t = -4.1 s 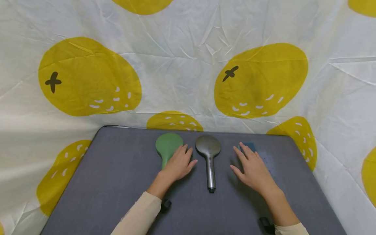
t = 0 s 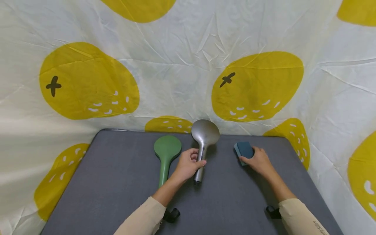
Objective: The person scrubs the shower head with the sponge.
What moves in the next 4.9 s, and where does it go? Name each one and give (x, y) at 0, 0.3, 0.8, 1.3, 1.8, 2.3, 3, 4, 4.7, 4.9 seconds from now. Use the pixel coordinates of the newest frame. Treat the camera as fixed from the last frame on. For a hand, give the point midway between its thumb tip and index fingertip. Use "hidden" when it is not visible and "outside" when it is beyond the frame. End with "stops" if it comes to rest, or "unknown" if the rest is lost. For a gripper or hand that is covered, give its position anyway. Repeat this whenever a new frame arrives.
silver shower head: (204, 141) (198, 137) (193, 137) (193, 138) (195, 137) (195, 136) (198, 141) stops
blue sponge: (244, 152) (243, 148) (236, 138) (213, 141) (198, 145) (193, 138) (200, 111) (193, 144) (201, 112) (201, 112)
left hand: (208, 157) (202, 155) (195, 157) (197, 159) (201, 159) (200, 157) (201, 159) (199, 161) stops
right hand: (251, 153) (250, 148) (241, 139) (221, 144) (205, 153) (200, 144) (204, 116) (198, 151) (205, 117) (205, 116)

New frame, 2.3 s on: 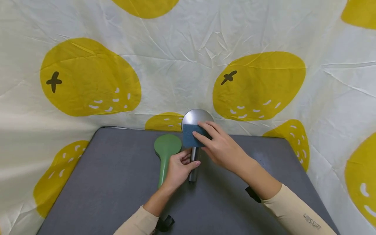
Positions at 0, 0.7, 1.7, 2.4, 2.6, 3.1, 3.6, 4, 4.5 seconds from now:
blue sponge: (195, 136) (202, 109) (194, 142) (203, 110) (203, 110) (199, 128) (197, 141) (206, 125) (215, 110)
right hand: (202, 142) (206, 114) (200, 149) (207, 115) (207, 114) (203, 134) (202, 150) (210, 133) (221, 115)

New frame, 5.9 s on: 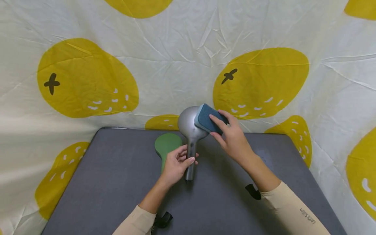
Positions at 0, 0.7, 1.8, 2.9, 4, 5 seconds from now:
silver shower head: (193, 133) (196, 133) (194, 132) (199, 139) stops
blue sponge: (210, 119) (211, 108) (207, 131) (197, 135) (215, 110) (199, 132)
left hand: (198, 152) (199, 152) (199, 150) (203, 156) (202, 158) (202, 159)
right hand: (214, 126) (215, 113) (212, 139) (202, 144) (219, 116) (205, 142)

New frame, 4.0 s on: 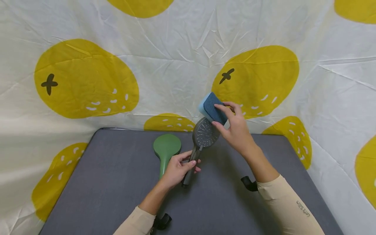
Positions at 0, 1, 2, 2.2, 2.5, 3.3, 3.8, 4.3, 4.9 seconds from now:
silver shower head: (202, 140) (201, 138) (196, 141) (196, 139) (196, 139) (193, 137) (191, 138) (191, 138) (188, 130)
blue sponge: (213, 109) (199, 131) (200, 127) (202, 119) (204, 111) (189, 143) (200, 131) (206, 122) (195, 139)
left hand: (201, 157) (201, 157) (200, 158) (200, 157) (200, 158) (197, 157) (195, 157) (195, 157) (192, 150)
right hand: (218, 115) (204, 140) (205, 135) (207, 126) (208, 118) (194, 150) (204, 138) (210, 129) (199, 147)

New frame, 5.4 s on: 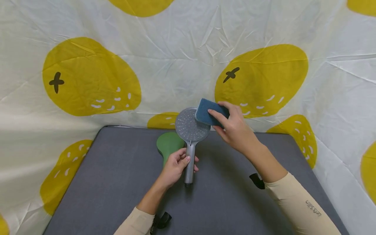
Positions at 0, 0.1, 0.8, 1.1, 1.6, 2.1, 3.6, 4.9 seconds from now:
blue sponge: (211, 114) (214, 110) (202, 141) (203, 142) (217, 123) (205, 133) (204, 130) (221, 114)
left hand: (196, 154) (197, 154) (198, 151) (198, 151) (194, 153) (197, 151) (196, 146) (193, 144)
right hand: (214, 121) (216, 117) (207, 149) (209, 149) (220, 131) (209, 142) (209, 138) (229, 121)

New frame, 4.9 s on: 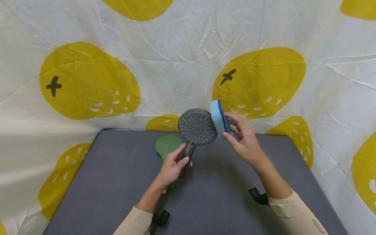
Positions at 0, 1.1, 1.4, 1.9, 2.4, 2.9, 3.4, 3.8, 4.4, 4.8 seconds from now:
silver shower head: (195, 134) (198, 141) (198, 140) (200, 140) (200, 140) (205, 139) (203, 141) (205, 135) (204, 135) (200, 139)
blue sponge: (220, 118) (215, 121) (220, 123) (226, 122) (206, 135) (200, 143) (207, 130) (199, 144) (203, 136) (214, 124)
right hand: (228, 125) (221, 127) (227, 127) (230, 129) (209, 143) (204, 150) (211, 138) (202, 153) (207, 143) (218, 132)

